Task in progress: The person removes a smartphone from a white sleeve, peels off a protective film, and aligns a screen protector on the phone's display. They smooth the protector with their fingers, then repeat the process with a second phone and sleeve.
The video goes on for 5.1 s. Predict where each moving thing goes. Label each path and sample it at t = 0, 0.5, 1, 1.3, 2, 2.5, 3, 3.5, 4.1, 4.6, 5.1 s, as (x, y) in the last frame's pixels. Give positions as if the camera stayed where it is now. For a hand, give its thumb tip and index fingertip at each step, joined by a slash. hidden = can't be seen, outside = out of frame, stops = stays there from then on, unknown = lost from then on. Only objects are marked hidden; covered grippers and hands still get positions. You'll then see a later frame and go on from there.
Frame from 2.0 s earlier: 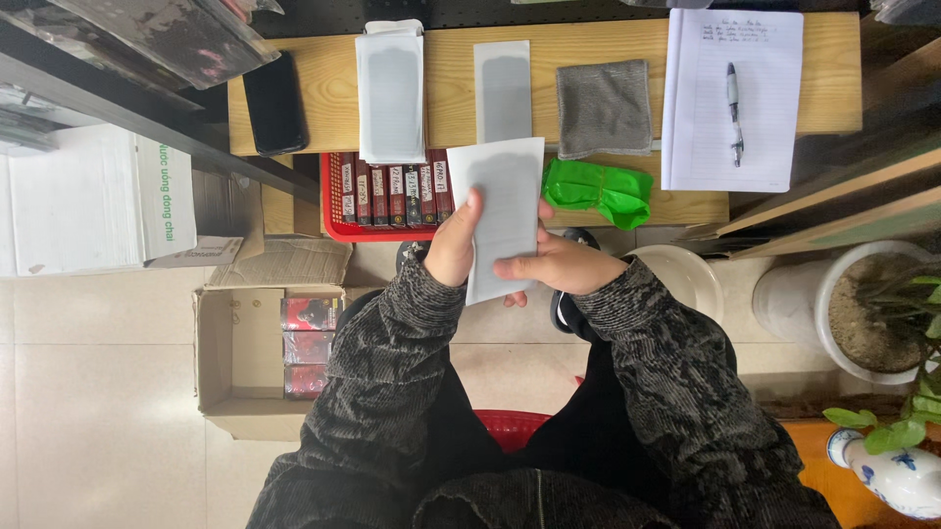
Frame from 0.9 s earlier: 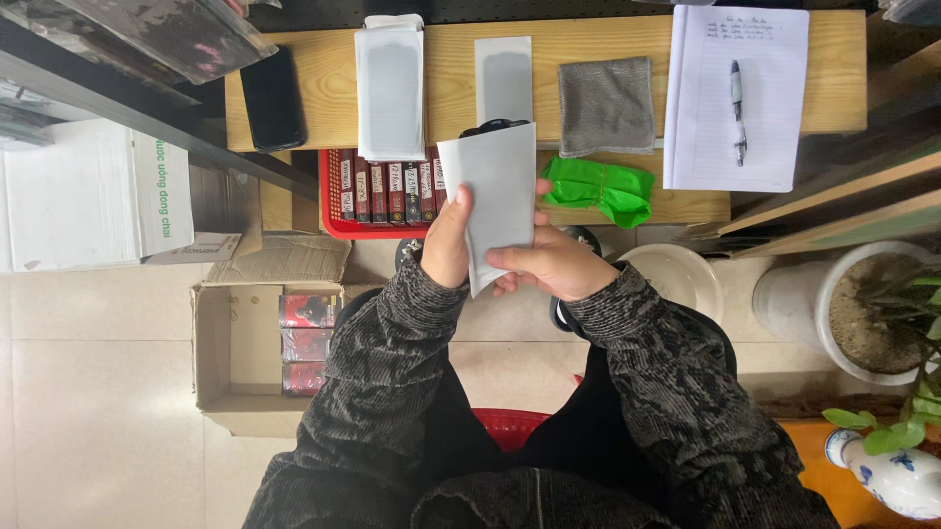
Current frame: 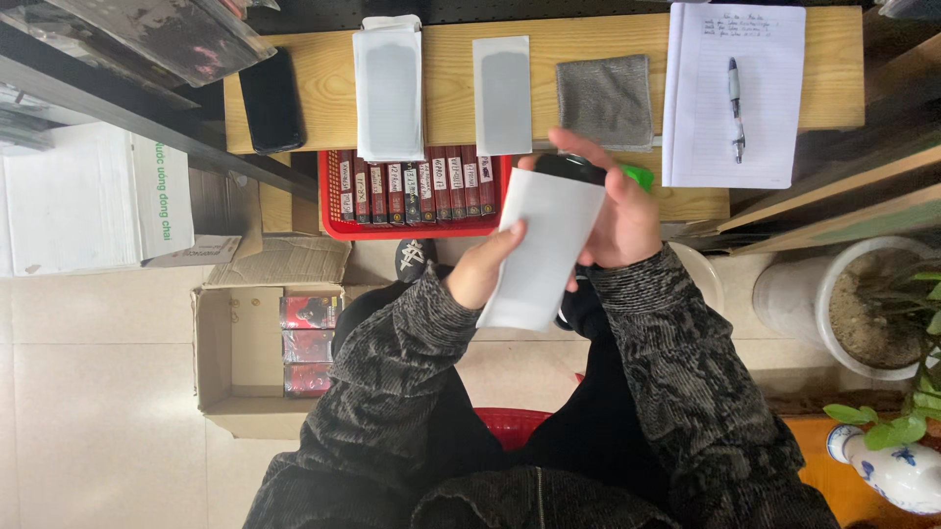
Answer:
white paper sleeve: (541, 250) (555, 277) (564, 266) (573, 256) (583, 249) (593, 265) (599, 258) (572, 239) (546, 231) (523, 242) (520, 235)
black screen protector with eagle logo: (569, 168) (588, 192) (598, 174) (613, 167) (630, 165) (682, 158) (697, 153) (672, 166) (599, 221) (568, 249) (560, 261)
left hand: (528, 237)/(566, 228) (557, 249)/(593, 268) (562, 253)/(601, 278) (579, 290)/(604, 291) (585, 308)/(605, 296) (559, 314)/(612, 303) (558, 304)/(606, 285) (562, 283)/(604, 267) (545, 239)/(577, 250) (524, 210)/(579, 223) (530, 221)/(600, 252)
right hand: (617, 178)/(554, 132) (643, 209)/(563, 167) (660, 180)/(583, 149) (674, 169)/(596, 137) (703, 160)/(621, 133) (799, 122)/(728, 89) (800, 122)/(743, 89) (785, 118)/(717, 96) (693, 147)/(616, 149) (635, 166)/(572, 175) (618, 171)/(566, 186)

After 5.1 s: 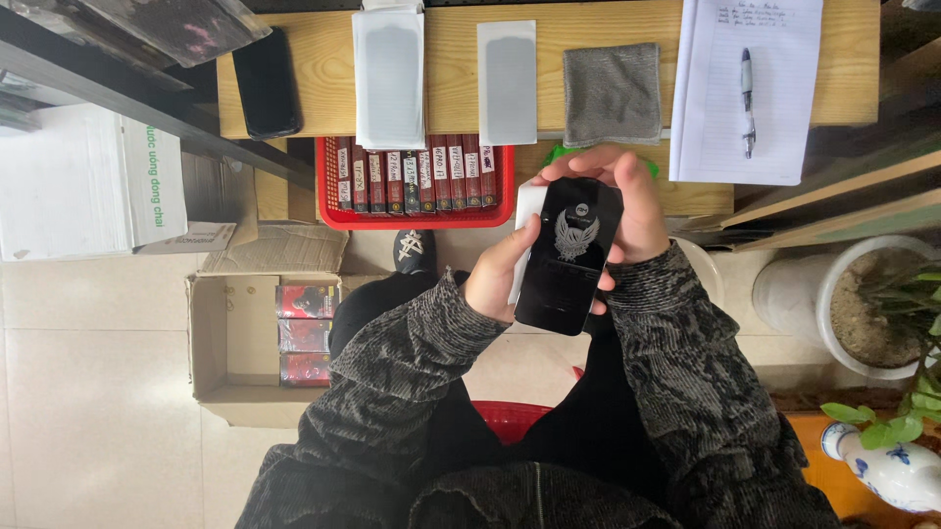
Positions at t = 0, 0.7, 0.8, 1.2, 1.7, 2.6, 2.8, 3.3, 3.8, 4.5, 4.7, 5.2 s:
white paper sleeve: (528, 228) (517, 209) (508, 199) (487, 184) (411, 125) (453, 142) (488, 152) (502, 157) (483, 152) (463, 143) (454, 142) (439, 138)
black screen protector with eagle logo: (569, 256) (560, 247) (552, 239) (534, 222) (465, 179) (507, 173) (534, 190) (545, 201) (533, 189) (516, 176) (508, 172) (495, 165)
left hand: (538, 213)/(610, 247) (518, 210)/(600, 238) (507, 199)/(591, 231) (494, 199)/(565, 204) (411, 162)/(495, 149) (467, 185)/(529, 174) (499, 198)/(549, 190) (509, 203)/(573, 208) (494, 189)/(549, 171) (475, 179)/(522, 153) (466, 179)/(524, 161) (457, 171)/(504, 148)
right hand: (633, 163)/(577, 178) (631, 159)/(569, 170) (626, 160)/(570, 164) (580, 184)/(573, 139) (478, 283)/(506, 168) (513, 255)/(565, 139) (546, 231)/(583, 130) (573, 209)/(593, 123) (550, 226)/(535, 162) (516, 244)/(500, 183) (509, 251)/(489, 194) (494, 271)/(472, 229)

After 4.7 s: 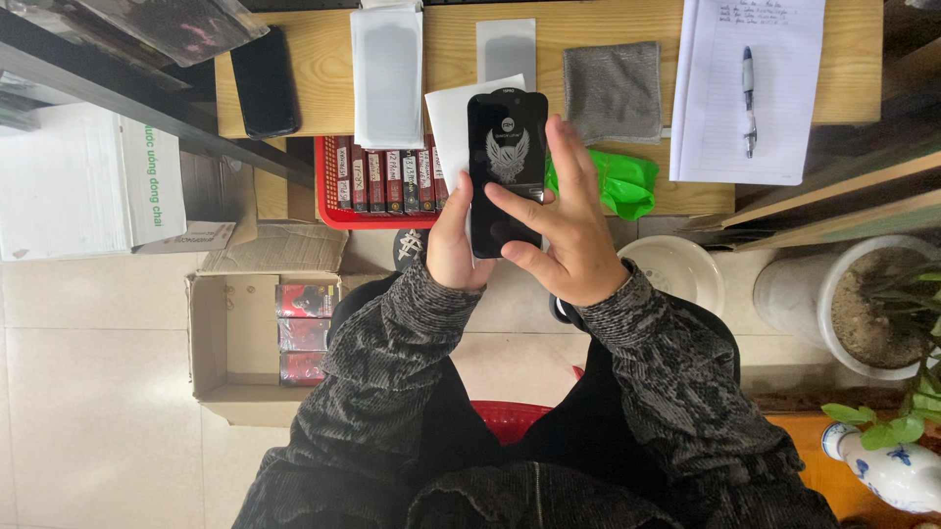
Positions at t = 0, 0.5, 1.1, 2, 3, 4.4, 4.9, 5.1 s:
white paper sleeve: (453, 143) (437, 139) (430, 138) (429, 138) (447, 138) (471, 146) stops
black screen protector with eagle logo: (507, 173) (494, 167) (489, 163) (487, 164) (500, 169) (522, 181) stops
left hand: (465, 180)/(524, 162) (455, 172)/(503, 148) (447, 173)/(502, 148) (439, 160)/(514, 153) (450, 160)/(521, 153) (481, 185)/(537, 176) (485, 183)/(543, 172) (478, 183)/(536, 170)
right hand: (508, 253)/(488, 196) (492, 273)/(471, 231) (493, 288)/(465, 254) (490, 295)/(469, 267) (494, 259)/(475, 225) (515, 223)/(513, 172) (519, 218)/(526, 161) (516, 220)/(525, 159)

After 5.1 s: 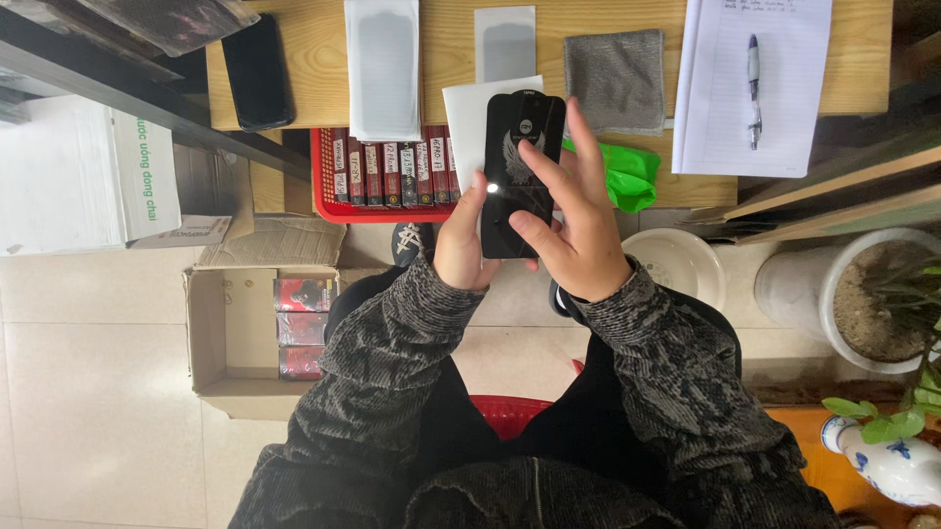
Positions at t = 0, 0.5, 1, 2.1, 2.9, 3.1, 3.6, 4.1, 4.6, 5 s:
white paper sleeve: (468, 138) (446, 131) (433, 128) (463, 135) (488, 143) (488, 143) (487, 142) (485, 142) (483, 141) (478, 140)
black screen protector with eagle logo: (520, 175) (501, 165) (490, 160) (519, 172) (531, 183) (532, 185) (534, 184) (534, 182) (531, 182) (526, 179)
left hand: (475, 177)/(535, 163) (461, 161)/(524, 154) (442, 166)/(521, 171) (472, 177)/(534, 172) (491, 178)/(555, 194) (492, 179)/(556, 197) (494, 184)/(562, 192) (494, 185)/(564, 194) (493, 184)/(558, 189) (486, 174)/(547, 195)
right hand: (515, 215)/(524, 152) (506, 246)/(486, 216) (504, 255)/(485, 253) (519, 223)/(505, 175) (559, 185)/(571, 123) (568, 185)/(585, 121) (583, 187)/(593, 118) (582, 187)/(591, 122) (578, 188)/(587, 128) (562, 191)/(582, 127)

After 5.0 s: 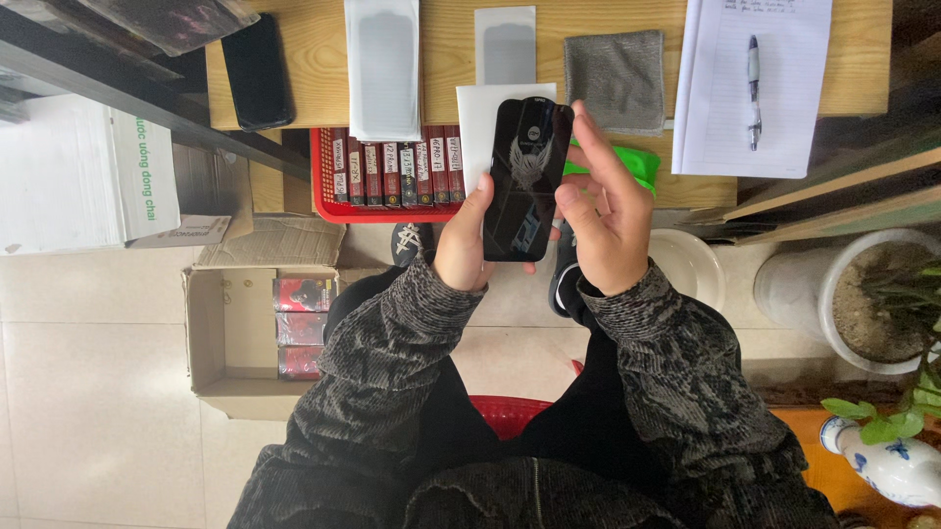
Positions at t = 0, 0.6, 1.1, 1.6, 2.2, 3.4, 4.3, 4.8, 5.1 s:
white paper sleeve: (478, 140) (477, 140) (460, 135) (449, 132) (446, 132) stops
black screen protector with eagle logo: (526, 179) (526, 180) (515, 172) (506, 166) (503, 166) stops
left hand: (486, 174)/(547, 195) (487, 178)/(549, 188) (473, 173)/(536, 176) (469, 176)/(521, 162) (466, 169)/(523, 160) (465, 182)/(511, 163) stops
right hand: (562, 191)/(582, 127) (549, 197)/(577, 127) (535, 203)/(560, 133) (535, 204)/(549, 140) (530, 207)/(545, 141) (527, 210)/(542, 145) stops

